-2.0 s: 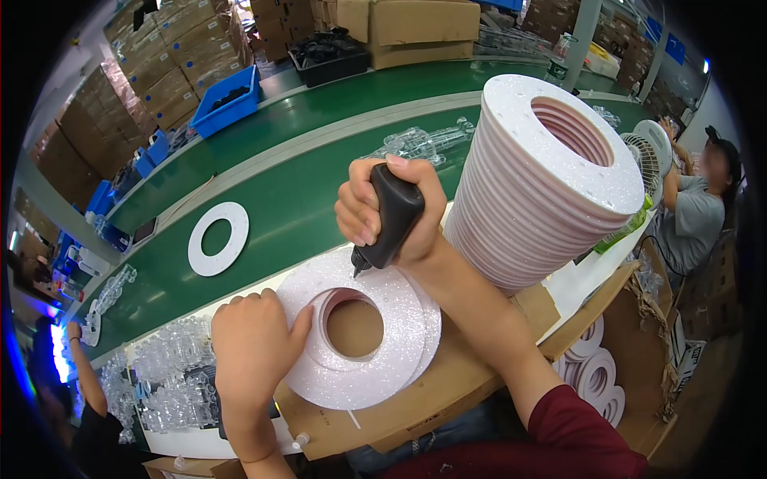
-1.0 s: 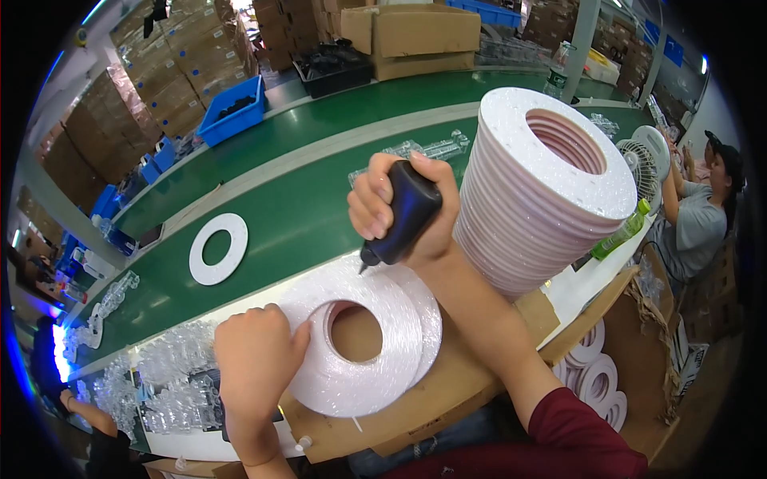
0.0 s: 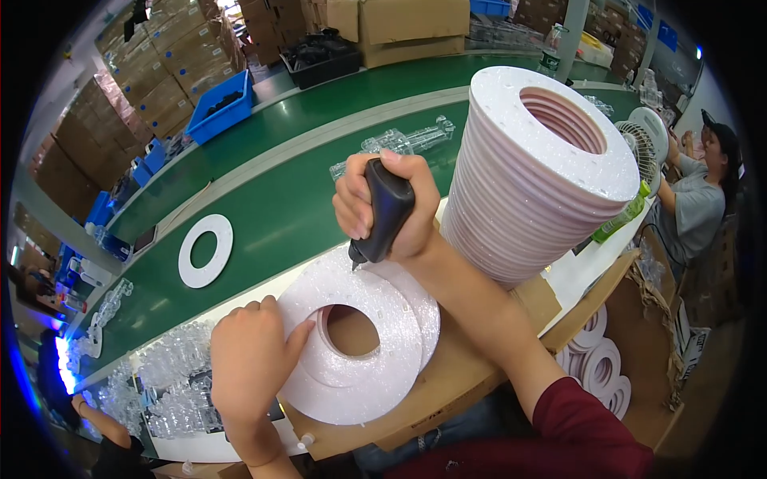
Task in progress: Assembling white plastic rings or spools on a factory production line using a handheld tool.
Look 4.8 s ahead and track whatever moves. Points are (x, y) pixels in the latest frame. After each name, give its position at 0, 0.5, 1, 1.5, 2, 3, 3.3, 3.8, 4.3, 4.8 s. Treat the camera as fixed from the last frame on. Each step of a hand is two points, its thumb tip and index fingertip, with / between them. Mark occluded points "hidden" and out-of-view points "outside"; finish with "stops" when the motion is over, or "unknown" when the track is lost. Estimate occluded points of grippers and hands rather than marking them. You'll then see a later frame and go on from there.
black glue squeeze bottle: (391, 208) (394, 205) (391, 214) (389, 214) (394, 211) (381, 218) (378, 220) (382, 227) (379, 230) (390, 218)
white glittery plastic ring: (345, 345) (348, 346) (348, 345) (347, 346) (344, 339) (338, 333) stops
left hand: (307, 327)/(270, 326) (306, 326)/(276, 315) (314, 322)/(277, 309) (311, 327)/(269, 334) (300, 323)/(262, 333) (297, 313)/(264, 316) (296, 315)/(264, 317) (294, 315)/(261, 317) (294, 320)/(257, 334) (297, 321)/(261, 329)

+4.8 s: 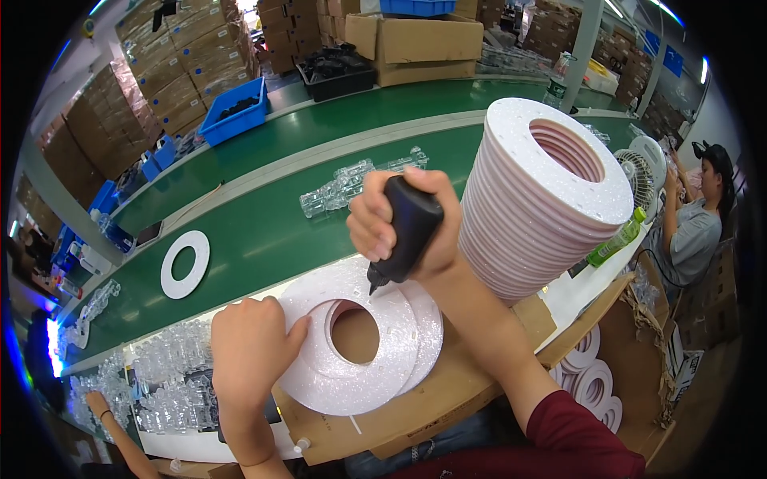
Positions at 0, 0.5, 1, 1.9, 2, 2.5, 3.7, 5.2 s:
black glue squeeze bottle: (407, 230) (399, 236) (391, 242) (406, 228) (405, 227) (403, 225) (410, 234) (448, 225)
white glittery plastic ring: (342, 339) (350, 345) (349, 346) (347, 346) (347, 345) (346, 346) (352, 346) (323, 313)
left hand: (303, 325)/(267, 330) (322, 313)/(299, 297) (312, 323)/(280, 313) (311, 323)/(285, 313) (311, 324)/(284, 312) (310, 325)/(277, 323) (325, 314)/(289, 309) (282, 279)/(255, 280)
right hand: (413, 161)/(395, 213) (406, 172)/(388, 222) (391, 179)/(380, 229) (413, 171)/(394, 218) (410, 170)/(393, 216) (410, 162)/(391, 212) (426, 154)/(397, 219) (495, 163)/(453, 202)

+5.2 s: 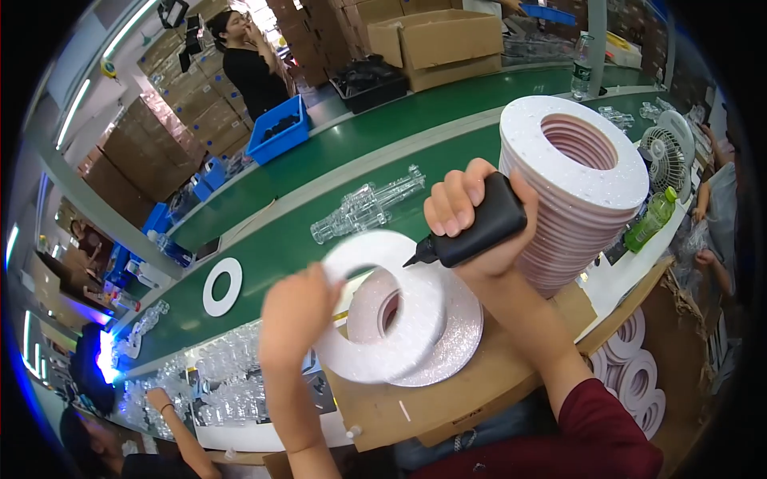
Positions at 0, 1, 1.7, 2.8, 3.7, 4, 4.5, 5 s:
black glue squeeze bottle: (476, 224) (457, 218) (431, 238) (421, 239) (432, 232) (432, 225) (419, 211) (407, 221)
white glittery plastic ring: (375, 307) (265, 267) (248, 278) stops
white glittery plastic ring: (415, 321) (415, 321) (396, 311) (391, 310) (387, 310) (386, 310) (385, 311) (390, 324)
left hand: (338, 280)/(314, 282) (312, 236)/(294, 241) (356, 301)/(330, 299) (353, 300)/(327, 301) (348, 301)/(324, 300) (348, 300)/(324, 300) (350, 301)/(327, 299) (361, 297)/(342, 270)
right hand: (513, 165)/(478, 203) (469, 157)/(445, 201) (408, 181)/(415, 232) (399, 183)/(404, 231) (410, 178)/(416, 222) (414, 170)/(413, 217) (395, 224)/(400, 181) (415, 216)/(399, 181)

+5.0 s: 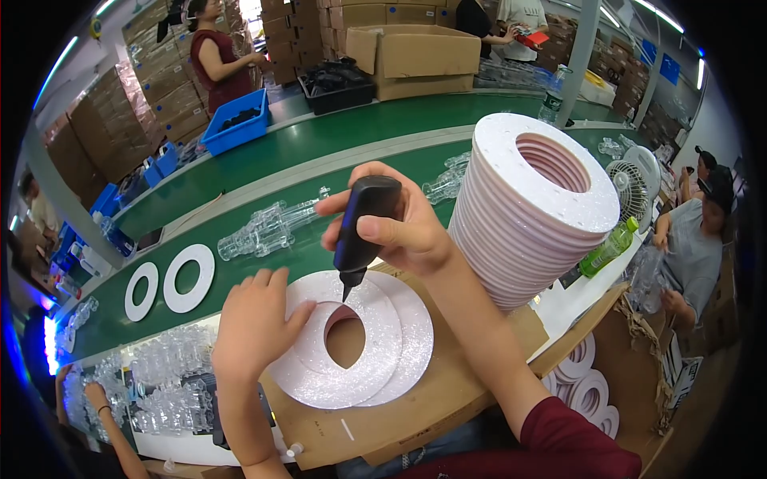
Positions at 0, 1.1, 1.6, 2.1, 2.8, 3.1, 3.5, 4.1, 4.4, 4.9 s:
black glue squeeze bottle: (362, 229) (211, 315) (239, 309) (306, 347) (255, 414) (263, 419) (272, 401) (351, 268) (376, 232) (384, 238)
left hand: (303, 307)/(285, 277) (205, 302)/(218, 294) (227, 325)/(217, 248) (338, 358)/(285, 320) (286, 430)/(301, 398) (312, 446)/(316, 396) (321, 465)/(297, 394) (280, 283)/(266, 244) (305, 306)/(273, 279) (312, 319)/(281, 301)
right hand: (371, 224)/(358, 185) (310, 303)/(303, 283) (284, 346)/(275, 266) (323, 365)/(304, 326) outside outside outside/(381, 469) (337, 279)/(335, 237) (372, 203)/(348, 191) (412, 161)/(364, 213)

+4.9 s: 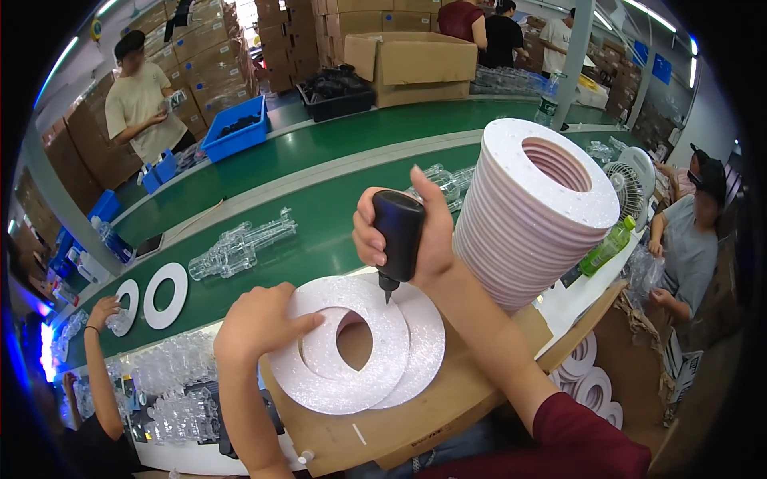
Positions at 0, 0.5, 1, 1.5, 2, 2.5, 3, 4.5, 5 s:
black glue squeeze bottle: (397, 239) (399, 242) (398, 240) (399, 240) (394, 249) (393, 249) (392, 249) (419, 228) (412, 232)
left hand: (321, 323)/(287, 306) (320, 323)/(288, 308) (318, 322)/(287, 306) (319, 323)/(288, 307) (321, 319)/(292, 298) (309, 328)/(278, 308) (302, 339)/(266, 334) (311, 331)/(278, 329) (308, 332)/(273, 333)
right hand: (422, 164)/(377, 215) (406, 172)/(380, 224) (399, 178)/(383, 223) (402, 179)/(385, 220) (401, 186)/(383, 231) unknown

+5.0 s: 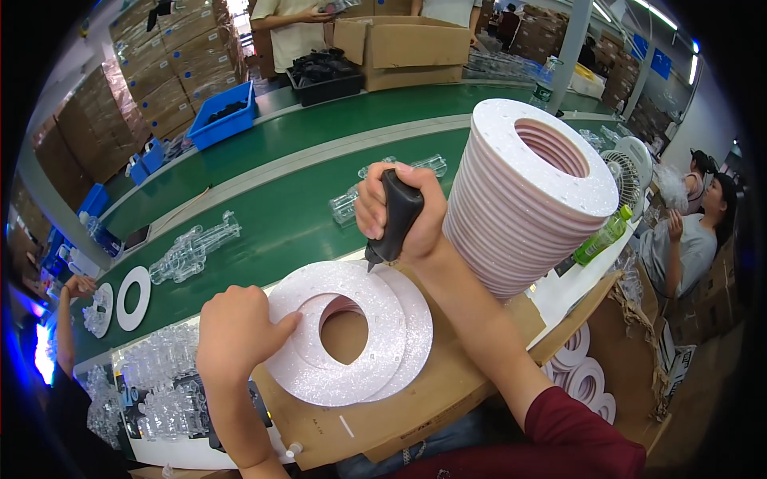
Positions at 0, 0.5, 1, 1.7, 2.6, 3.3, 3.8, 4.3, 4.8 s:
left hand: (292, 322)/(256, 324) (295, 319)/(262, 319) (296, 320)/(262, 320) (299, 315)/(265, 315) (312, 313)/(288, 290) (310, 317)/(279, 307) (309, 314)/(281, 300) stops

